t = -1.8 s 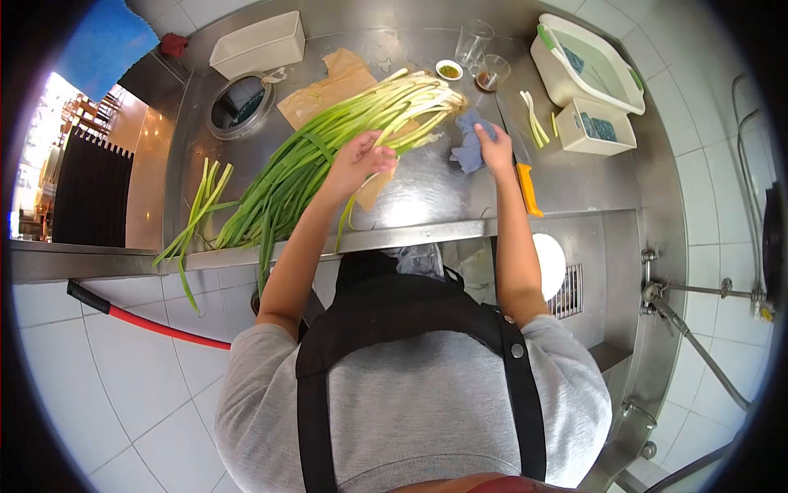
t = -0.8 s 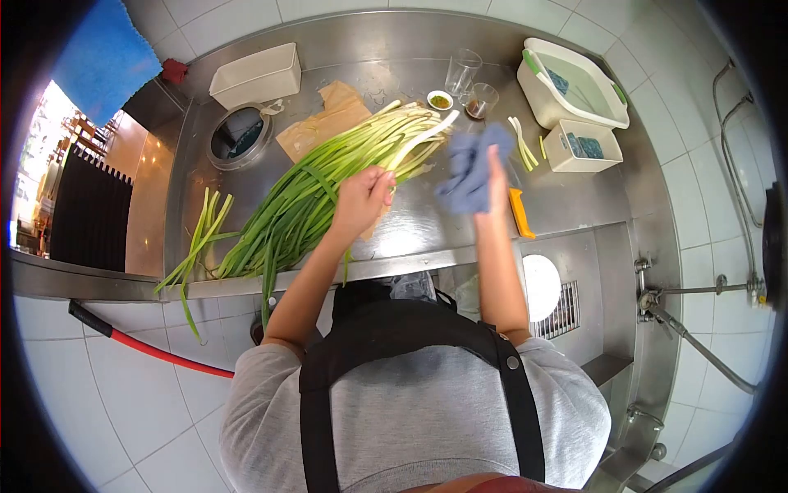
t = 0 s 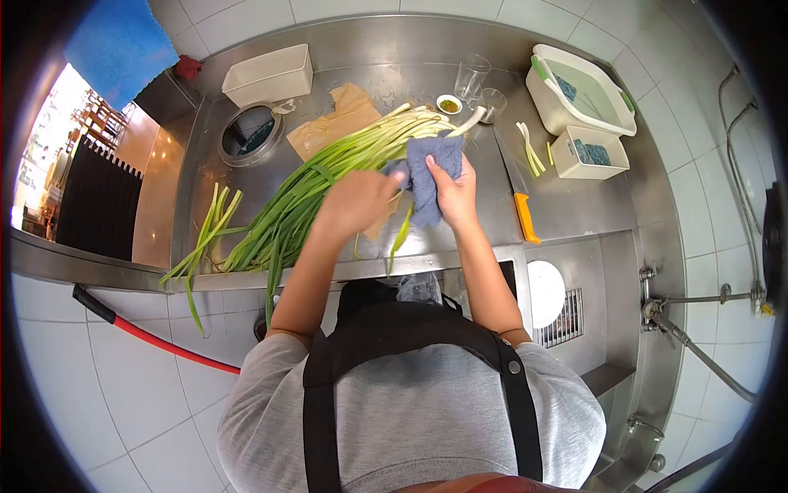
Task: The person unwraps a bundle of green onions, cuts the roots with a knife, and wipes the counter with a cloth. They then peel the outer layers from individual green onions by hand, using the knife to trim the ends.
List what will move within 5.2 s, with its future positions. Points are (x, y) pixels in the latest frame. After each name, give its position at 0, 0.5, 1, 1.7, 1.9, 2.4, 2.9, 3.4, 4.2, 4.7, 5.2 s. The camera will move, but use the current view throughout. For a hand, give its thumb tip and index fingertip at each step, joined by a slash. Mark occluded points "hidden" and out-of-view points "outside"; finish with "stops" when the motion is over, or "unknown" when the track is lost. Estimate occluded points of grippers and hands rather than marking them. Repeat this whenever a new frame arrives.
blue cloth: (431, 175) (400, 204) (453, 191) stops
knife with orange handle: (517, 185) (517, 185) (514, 186) (499, 263) (493, 264) (481, 272) (471, 267) (466, 256) (533, 284) (541, 305) (520, 210)
slender green onion: (448, 136) (253, 153) (410, 185) (453, 234) (456, 235) (480, 256) (482, 257) (489, 260) (497, 261) (524, 158) (513, 156)
left hand: (399, 174)/(387, 181) (188, 130)/(210, 122) (397, 199)/(418, 175) (438, 231)/(441, 219) (449, 240)/(449, 231) (462, 259)/(462, 253) (460, 256)/(460, 253) (270, 168)/(268, 166) (484, 260)/(487, 251) (526, 167)/(518, 156) (413, 158)/(408, 156)
right hand: (426, 161)/(430, 146) (412, 216)/(406, 195) (515, 198)/(535, 199) (500, 283)/(513, 268) (491, 287)/(495, 276) (482, 294)/(485, 285) (473, 288)/(476, 281) (472, 283)/(469, 283) (521, 312)/(525, 301) (525, 334)/(526, 324) (523, 230)/(531, 214)

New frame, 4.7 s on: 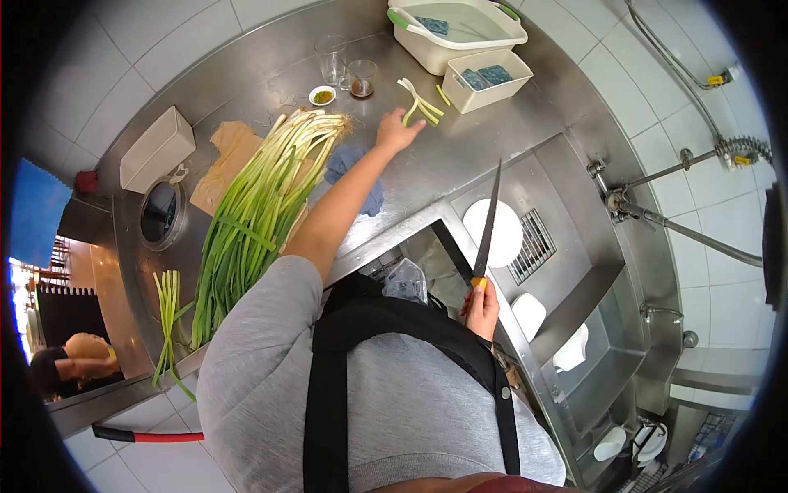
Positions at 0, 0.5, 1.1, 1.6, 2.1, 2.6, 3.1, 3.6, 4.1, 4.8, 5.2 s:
blue cloth: (355, 179) (355, 179) (348, 184) (365, 184) (352, 212) (337, 186) (336, 211) (340, 209) (364, 179) (401, 210) (393, 209)
knife with orange handle: (484, 253) (422, 168) (405, 151) stops
green onion leaf stalk: hidden hidden (288, 198) (289, 193) (296, 202) (291, 217) (273, 216) (159, 311) (161, 314) hidden hidden
left hand: (415, 121)/(404, 115) (297, 168)/(293, 168) (297, 206)/(296, 207) (306, 201)/(297, 200) (304, 209)/(299, 206) (294, 223)/(290, 221) (283, 216)/(277, 212) (159, 274)/(158, 275) (201, 230)/(189, 218) (271, 188)/(269, 193) (275, 192)/(269, 196)
right hand: (481, 286)/(479, 276) (438, 184)/(440, 165) (342, 188)/(345, 159) (374, 163)/(355, 150) (353, 188)/(335, 187) (340, 160)/(335, 160) (321, 193)/(328, 151) (340, 193)/(344, 179) (363, 167)/(360, 152) (409, 178)/(394, 183) (403, 174)/(383, 180)

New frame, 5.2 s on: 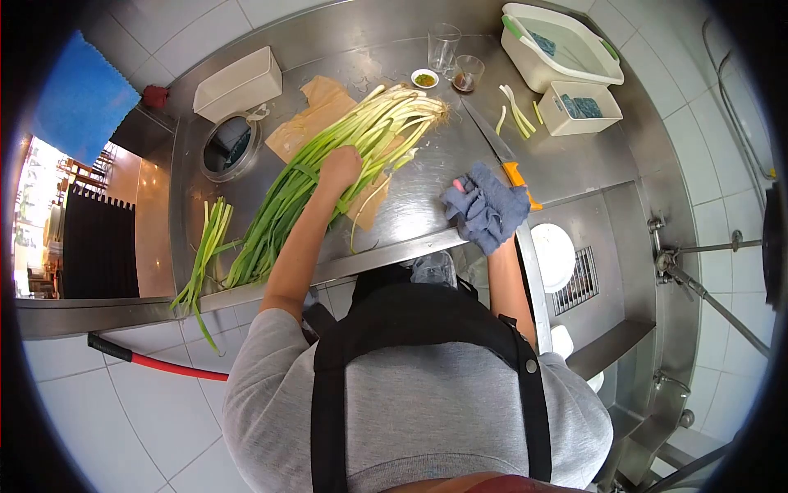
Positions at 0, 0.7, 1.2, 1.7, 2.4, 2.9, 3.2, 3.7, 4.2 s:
blue cloth: (486, 207) (439, 211) (464, 175) stops
knife with orange handle: (505, 155) (505, 155) (505, 155) (505, 155) (505, 155) (505, 155) (505, 155) (542, 162) (504, 237)
thick green onion: hidden (372, 161) (357, 156) (359, 152) (365, 160) (355, 154) (358, 143) (428, 204) (430, 232)
bunch of green onions: (314, 164) (314, 164) (314, 164) (314, 164) (308, 179) (334, 172) stops
left hand: (363, 157)/(354, 159) (373, 157)/(371, 153) (368, 153)/(361, 150) (373, 148)/(366, 147) (384, 169)/(365, 165) (371, 139)/(365, 140) (377, 129)/(370, 132) (452, 204)/(451, 198) (461, 228)/(462, 219)
right hand: (499, 177)/(478, 176) (430, 177)/(426, 173) (421, 139)/(417, 137) (397, 148)/(401, 135) (401, 105)/(397, 91) (435, 147)/(453, 129) (493, 157)/(516, 148) (542, 184)/(541, 197) (507, 265)/(509, 275)

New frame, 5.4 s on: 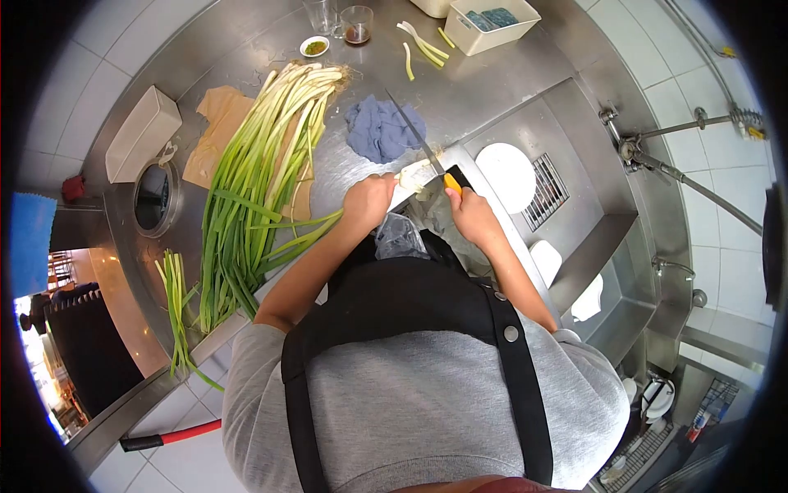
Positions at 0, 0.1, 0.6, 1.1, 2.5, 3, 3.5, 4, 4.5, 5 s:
blue cloth: (384, 128) (384, 128) (384, 128) (384, 128) (384, 128) (384, 128) (384, 128) (384, 128) (384, 128) (364, 137)
knife with orange handle: (440, 169) (438, 168) (446, 177) (441, 178) (417, 101) (416, 108) stops
thick green onion: (367, 200) (366, 199) (366, 206) (366, 205) (315, 147) (319, 152) (322, 159) (154, 278) (156, 340) (233, 163)
pale onion peel: hidden hidden hidden hidden (353, 159) (352, 151) (364, 165) (329, 110) (138, 205) hidden
left hand: (394, 183)/(387, 183) (396, 184)/(387, 184) (396, 188)/(395, 177) (398, 189)/(395, 181) (328, 130)/(332, 134) (339, 136)/(336, 134) (348, 143)/(346, 136) (143, 258)/(149, 240) (132, 344)/(128, 320) (245, 160)/(247, 143)
right hand: (449, 189)/(461, 202) (447, 186)/(460, 200) (457, 199)/(468, 212) (451, 202)/(463, 214) (435, 118)/(452, 107) (382, 141)/(380, 137) (356, 131)/(352, 129) (317, 104)/(314, 100) (121, 184)/(118, 154) (374, 129)/(382, 104)

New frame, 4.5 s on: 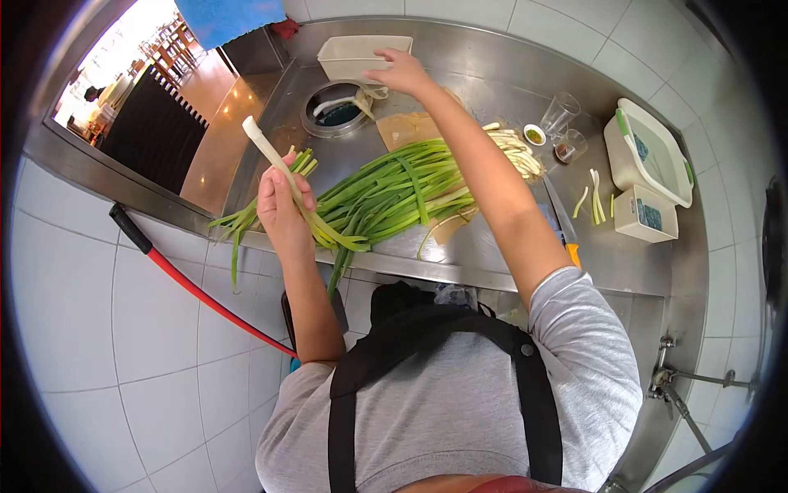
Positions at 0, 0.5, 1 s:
blue cloth: (550, 224) (532, 230) (580, 246)
thick green onion: (295, 195) (470, 164) (484, 183)
left hand: (275, 171)/(288, 155) (482, 173)/(487, 163) (503, 177)/(498, 174)
right hand: (364, 75)/(377, 54) (532, 229)/(550, 217) (569, 254)/(569, 233)

